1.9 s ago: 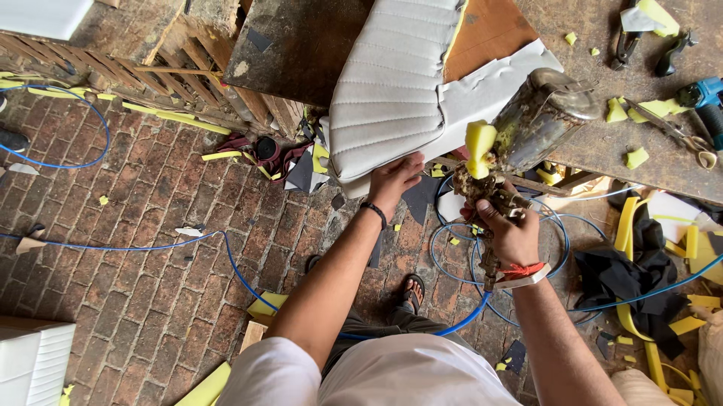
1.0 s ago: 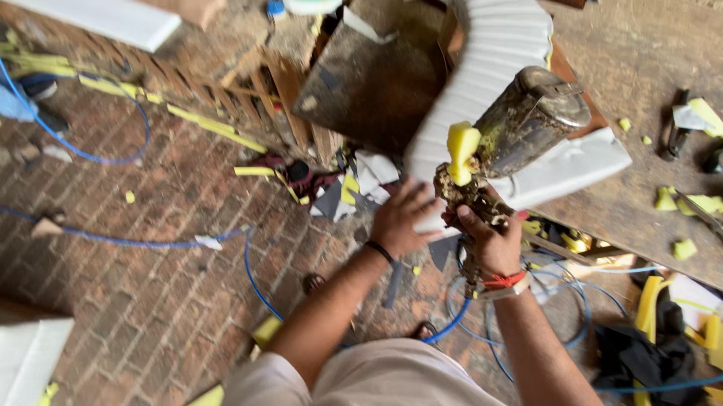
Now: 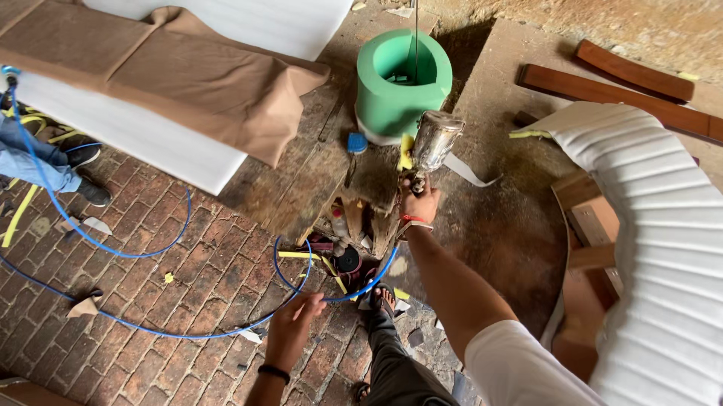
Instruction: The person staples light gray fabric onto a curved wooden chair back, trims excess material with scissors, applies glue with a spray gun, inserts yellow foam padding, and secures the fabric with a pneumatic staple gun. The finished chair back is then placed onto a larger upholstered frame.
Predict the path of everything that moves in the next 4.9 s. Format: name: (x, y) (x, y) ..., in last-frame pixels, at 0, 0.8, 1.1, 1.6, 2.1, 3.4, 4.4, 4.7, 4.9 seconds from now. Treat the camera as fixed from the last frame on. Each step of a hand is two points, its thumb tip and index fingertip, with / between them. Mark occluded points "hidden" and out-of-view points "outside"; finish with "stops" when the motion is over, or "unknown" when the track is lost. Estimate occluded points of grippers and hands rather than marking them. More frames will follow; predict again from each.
metal glue spray gun: (424, 158) (445, 171) (445, 171) (445, 171) (445, 171) (445, 171) (445, 171) hidden hidden
wooden chair back with light gray quilted fabric: (655, 248) (655, 248) (655, 248) (673, 352) outside outside hidden hidden outside
left hand: (312, 297)/(319, 296) (401, 312)/(406, 308) (467, 375)/(471, 367) (615, 385)/(573, 326) outside/(649, 315) unknown
right hand: (403, 179)/(428, 174) (525, 242)/(532, 233) outside outside outside outside unknown

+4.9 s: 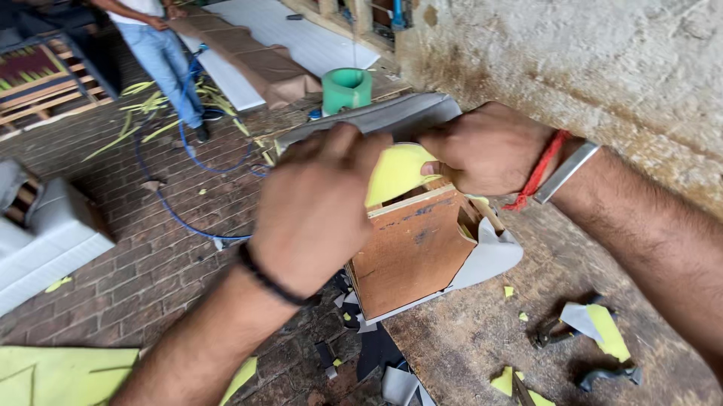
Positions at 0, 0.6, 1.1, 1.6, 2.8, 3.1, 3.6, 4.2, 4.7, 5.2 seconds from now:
wooden chair back with light gray quilted fabric: (401, 209) (383, 207) (385, 194) (397, 198) (386, 207) (389, 208) (395, 211) (381, 209) (370, 209) (378, 213)
yellow foam strip: (398, 171) (397, 194) (403, 225) hidden (396, 178) (410, 175) (430, 184) (445, 161) (429, 180) (422, 184)
left hand: (351, 194)/(373, 144) (352, 219)/(362, 198) (387, 227)/(381, 179) (414, 200)/(409, 141) (384, 144)/(376, 149) (411, 177)/(390, 167) (428, 148)/(410, 152) (387, 176)/(362, 178) (350, 208)/(336, 180) (359, 168)/(380, 128)
right hand: (440, 173)/(442, 154) (442, 192)/(423, 183) (445, 199)/(420, 184) (451, 209)/(471, 196) (403, 183)/(389, 189) (418, 185)/(404, 199) (470, 135)/(457, 161) (401, 183)/(390, 206) (378, 192)/(365, 211) (355, 209)/(351, 224)

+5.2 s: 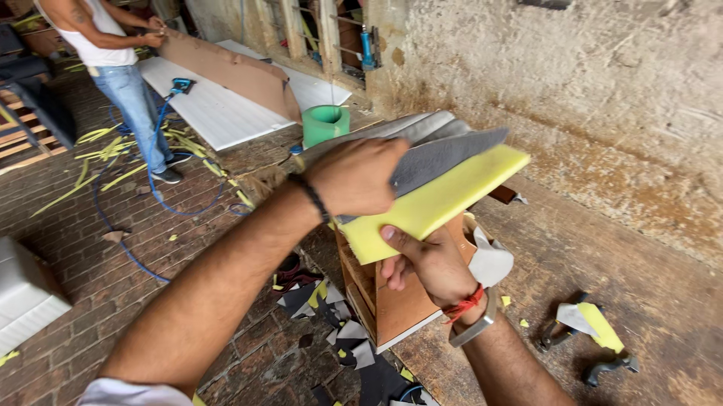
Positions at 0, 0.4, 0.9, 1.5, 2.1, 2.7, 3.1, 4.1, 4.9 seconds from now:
wooden chair back with light gray quilted fabric: (407, 231) (404, 233) (398, 250) (396, 257) (400, 253) (397, 245) (399, 245) (419, 234) (424, 232)
yellow foam strip: (435, 203) (425, 213) (474, 238) (490, 233) (496, 234) (447, 397) (526, 400) stops
left hand: (381, 191)/(397, 155) (461, 156)/(449, 143) (524, 149)/(522, 144) (550, 156)/(534, 160) (532, 125)/(519, 135) (518, 134)/(508, 138) (491, 224)/(490, 148) (408, 258)/(399, 240) (456, 210)/(456, 162)
right hand: (387, 229)/(380, 244) (528, 160)/(508, 174) (514, 158)/(529, 157) (514, 194)/(522, 191) (455, 176)/(464, 200) (344, 331)/(368, 344) (479, 274)/(506, 196) (474, 217)/(460, 207) (508, 200)/(472, 192)

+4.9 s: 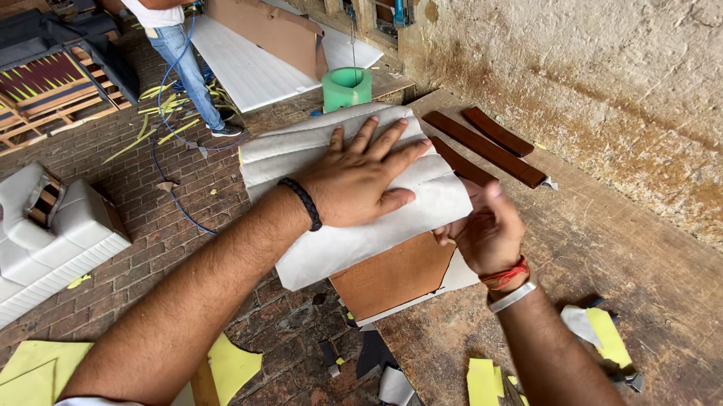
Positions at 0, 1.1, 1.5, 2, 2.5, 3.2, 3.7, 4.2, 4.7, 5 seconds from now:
wooden chair back with light gray quilted fabric: (378, 220) (364, 218) (368, 210) (381, 211) (380, 210) (436, 268) stops
blue pneumatic staple gun: hidden outside outside (466, 262) (487, 307) (422, 337) (323, 293) (343, 240) (386, 214) (402, 231)
left hand: (412, 200)/(424, 144) (396, 211)/(437, 197) (396, 223)/(434, 203) (390, 210)/(451, 192) (391, 232)/(450, 192) (363, 296)/(375, 269) (256, 314)/(232, 264) (227, 250)/(241, 231) (272, 168)/(281, 168) (323, 124)/(327, 124)
right hand: (469, 195)/(440, 180) outside outside (442, 294)/(453, 265) (471, 328)/(482, 318) (398, 355)/(400, 340) (264, 293)/(266, 277) (332, 218)/(326, 230) (369, 179)/(363, 185) (384, 180)/(375, 186)

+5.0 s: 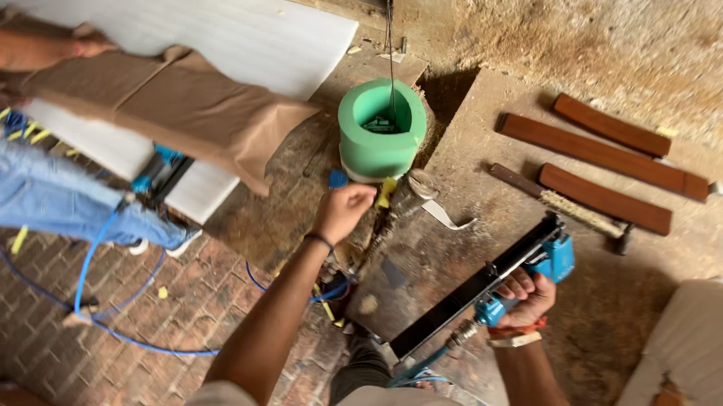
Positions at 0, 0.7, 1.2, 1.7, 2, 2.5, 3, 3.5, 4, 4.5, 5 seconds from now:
wooden chair back with light gray quilted fabric: (683, 355) (683, 355) (683, 355) (683, 355) (683, 355) (683, 355) (683, 355) (683, 355) (683, 355) (683, 355) outside
blue pneumatic staple gun: (508, 282) (488, 304) (506, 357) outside outside outside outside outside outside outside hidden
strip of metal staples: hidden hidden (387, 143) (458, 269) outside outside outside hidden hidden hidden hidden
left hand: (371, 198)/(374, 193) (392, 140)/(395, 141) (386, 140)/(391, 130) (464, 272)/(456, 264) outside outside outside outside outside outside unknown
right hand: (544, 274)/(535, 289) (513, 302)/(509, 282) (540, 367)/(536, 340) outside outside outside outside outside outside outside outside

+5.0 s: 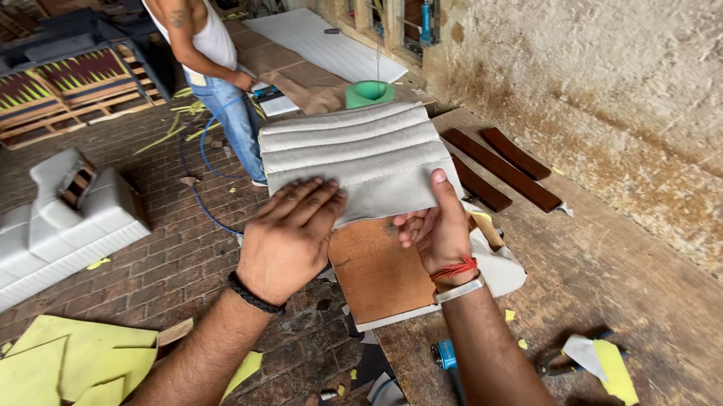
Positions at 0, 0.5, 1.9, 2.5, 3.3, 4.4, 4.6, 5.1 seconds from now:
wooden chair back with light gray quilted fabric: (373, 209) (375, 217) (394, 225) (394, 217) (417, 208) (411, 212) (410, 209) (417, 209)
blue pneumatic staple gun: (445, 355) (445, 355) (491, 348) (487, 315) (440, 352) (494, 375) (477, 350) (399, 294)
left hand: (328, 217)/(344, 189) (371, 120)/(365, 117) (415, 220)/(475, 186) (401, 236)/(474, 179) (301, 204)/(335, 200) (329, 192)/(386, 157) (333, 184)/(387, 160) (339, 190)/(391, 157)
right hand: (444, 175)/(422, 179) (427, 195)/(411, 194) (478, 359)/(493, 352) (472, 330)/(480, 328) (342, 221)/(330, 220) (462, 389)/(494, 357) (463, 365)/(486, 349) (367, 328)/(380, 298)

